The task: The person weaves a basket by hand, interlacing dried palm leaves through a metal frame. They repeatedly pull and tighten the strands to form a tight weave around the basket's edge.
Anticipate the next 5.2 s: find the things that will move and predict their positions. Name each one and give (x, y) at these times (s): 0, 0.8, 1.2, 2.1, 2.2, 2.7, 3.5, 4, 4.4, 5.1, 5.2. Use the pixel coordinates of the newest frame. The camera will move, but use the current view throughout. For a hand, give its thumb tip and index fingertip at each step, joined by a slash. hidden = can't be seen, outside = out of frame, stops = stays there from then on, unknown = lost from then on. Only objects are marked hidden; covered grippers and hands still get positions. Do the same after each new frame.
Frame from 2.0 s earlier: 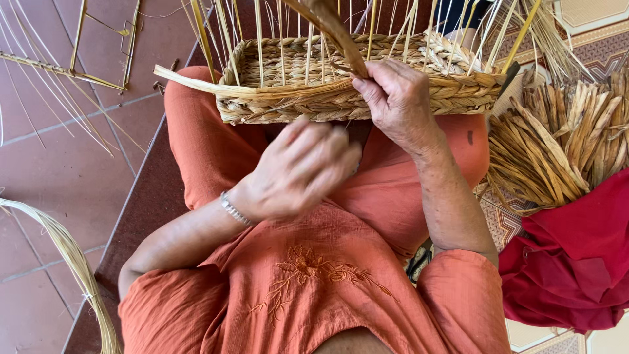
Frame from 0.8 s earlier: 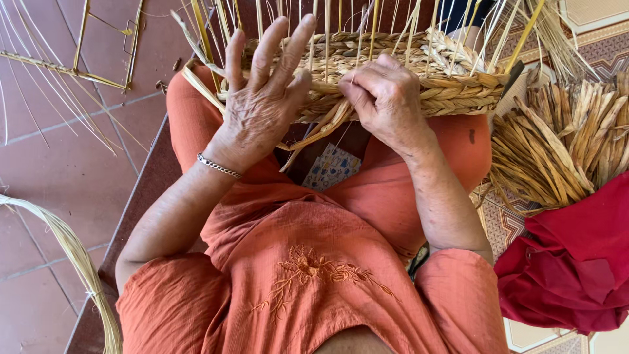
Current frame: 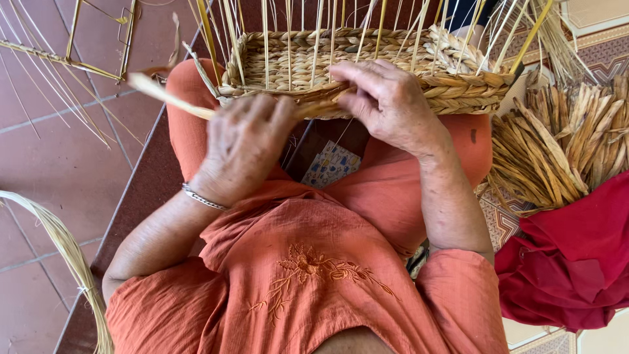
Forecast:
woven basket with metal frame: (364, 69) (361, 73) (360, 71) (359, 67) (358, 65) (362, 68) (355, 70) (357, 68) (349, 70) (355, 70) (355, 69)
left hand: (289, 114)/(280, 110) (323, 56)/(317, 61) (312, 125)/(305, 84) (277, 118)/(276, 105) (271, 103)/(270, 86) (315, 76)/(304, 63) (276, 101)/(269, 81) (265, 104)/(241, 87) (262, 100)/(260, 91) (263, 59)/(272, 62) (240, 74)/(264, 78)
right hand: (339, 99)/(337, 77) (341, 88)/(342, 76) (329, 88)/(329, 82) (325, 84)/(318, 71) (323, 99)/(318, 78) (326, 82)/(326, 77) (307, 87)/(313, 87) (306, 63)/(310, 54) (296, 108)/(291, 88) (300, 83)/(297, 77) (299, 81)/(297, 72)

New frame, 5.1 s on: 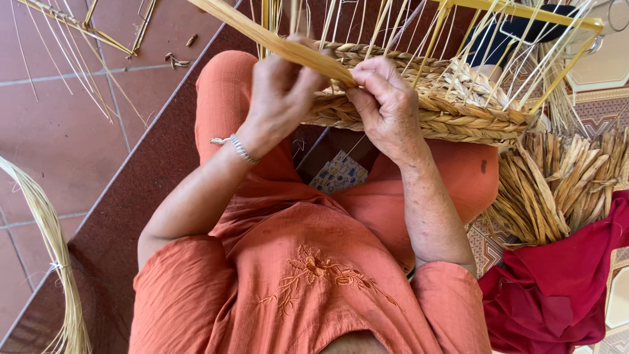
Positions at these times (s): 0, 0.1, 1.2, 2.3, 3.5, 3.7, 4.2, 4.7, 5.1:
woven basket with metal frame: (403, 87) (403, 85) (397, 82) (404, 85) (403, 88) (380, 81) (382, 74) (390, 76) (444, 97)
left hand: (318, 59)/(324, 63) (292, 69)/(313, 77) (291, 129)/(298, 98) (336, 60)/(324, 55) (277, 86)/(264, 90) (265, 87)/(255, 91) (257, 79)/(240, 81) (265, 84)/(253, 84) (329, 125)/(334, 114)
right hand: (345, 88)/(344, 82) (343, 86)/(344, 77) (328, 84)/(322, 76) (343, 88)/(344, 82) (357, 104)/(365, 90) (451, 145)/(453, 142) (469, 190)/(473, 181) (480, 194)/(479, 192) (502, 207)/(504, 199)

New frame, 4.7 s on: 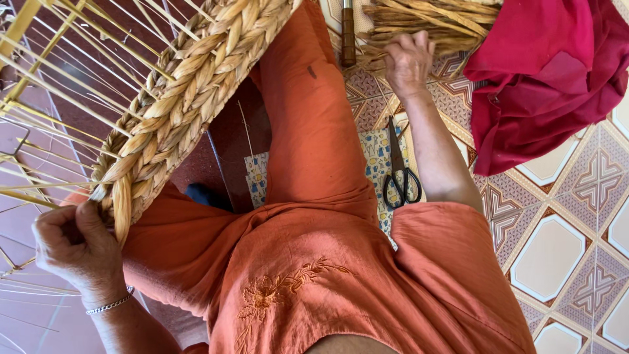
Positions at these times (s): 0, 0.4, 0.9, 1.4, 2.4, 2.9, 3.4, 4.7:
woven basket with metal frame: (167, 88) (168, 89) (143, 108) (143, 108) (143, 108) (143, 108) (143, 108) (113, 101)
long dried leaf strand: (413, 44) (369, 70) (257, 148) (246, 152) (265, 145) (201, 166) (40, 277) (53, 229)
left hand: (88, 215)/(83, 224) (123, 216)/(100, 216) (265, 159)/(251, 121) (197, 156)/(195, 136) (248, 155)/(229, 156) (134, 176)/(153, 155) outside (112, 178)/(96, 175)
right hand: (390, 49)/(386, 50) (383, 65)/(375, 57) (300, 125)/(287, 111) (304, 142)/(301, 133) (257, 134)/(256, 132) (243, 170)/(237, 155) (351, 95)/(353, 80) (119, 162)/(112, 161)

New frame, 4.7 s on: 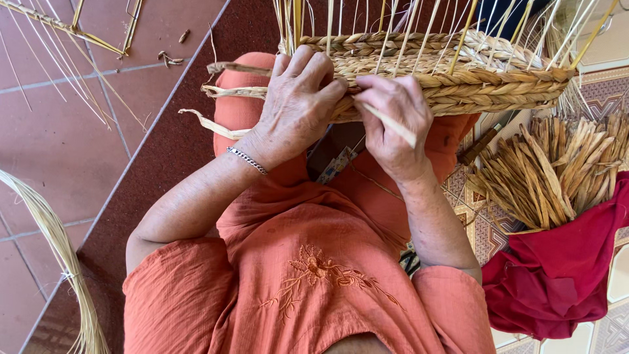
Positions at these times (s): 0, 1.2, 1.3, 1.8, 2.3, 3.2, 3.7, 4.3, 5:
woven basket with metal frame: (428, 71) (425, 71) (426, 70) (416, 71) (412, 68) (412, 70) (411, 68) (411, 68) (400, 63)
long dried leaf strand: (258, 81) hidden hidden hidden hidden (273, 32) (275, 4) (288, 15) (250, 21)
left hand: (341, 99)/(342, 88) (331, 46)/(322, 34) (319, 49)/(318, 44) (288, 90)/(278, 64) (272, 100)/(263, 84) (297, 74)/(303, 62) (291, 62)/(299, 33) (292, 66)/(294, 41) (293, 78)/(293, 65)
right hand: (354, 94)/(361, 92) (348, 82)/(346, 76) (347, 79)/(344, 73) (323, 85)/(329, 88) (324, 66)/(323, 52) (316, 64)/(324, 58) (299, 86)/(305, 80) (294, 88)/(305, 81) (323, 2)/(325, 2)

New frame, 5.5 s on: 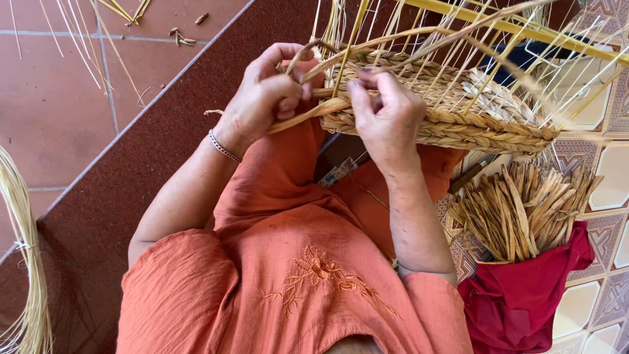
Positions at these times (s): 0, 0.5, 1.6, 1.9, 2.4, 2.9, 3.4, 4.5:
woven basket with metal frame: (440, 96) (439, 96) (438, 94) (439, 93) (442, 94) (450, 96) (430, 28) (403, 77)
long dried leaf strand: (393, 39) (323, 43) (297, 72) (310, 90) (303, 83) (306, 91) hidden hidden
left hand: (305, 86)/(311, 62) (261, 72)/(254, 53) (261, 72)/(253, 44) (320, 84)/(306, 79) (299, 112)/(297, 100) (301, 58)/(301, 38) outside (440, 96)/(434, 92)
right hand: (349, 81)/(357, 76) (331, 79)/(337, 75) (338, 77)/(348, 59) (340, 78)/(350, 65) (342, 74)/(352, 64) (352, 74)/(358, 64) (579, 42)/(585, 41) (472, 111)/(485, 106)

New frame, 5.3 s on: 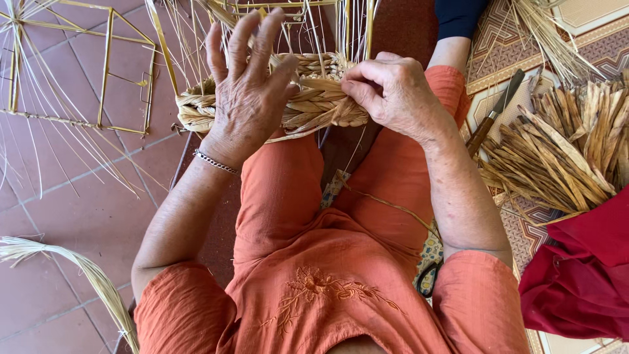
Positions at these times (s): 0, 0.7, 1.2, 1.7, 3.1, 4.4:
left hand: (295, 84)/(292, 63) (313, 123)/(311, 112) (318, 78)/(311, 69) (185, 51)/(191, 16) (310, 95)/(304, 69) (301, 95)/(304, 83)
right hand: (348, 83)/(350, 81) (339, 67)/(331, 70) (334, 80)/(334, 69) (341, 82)/(348, 69) (332, 94)/(331, 86) (329, 86)/(334, 88)

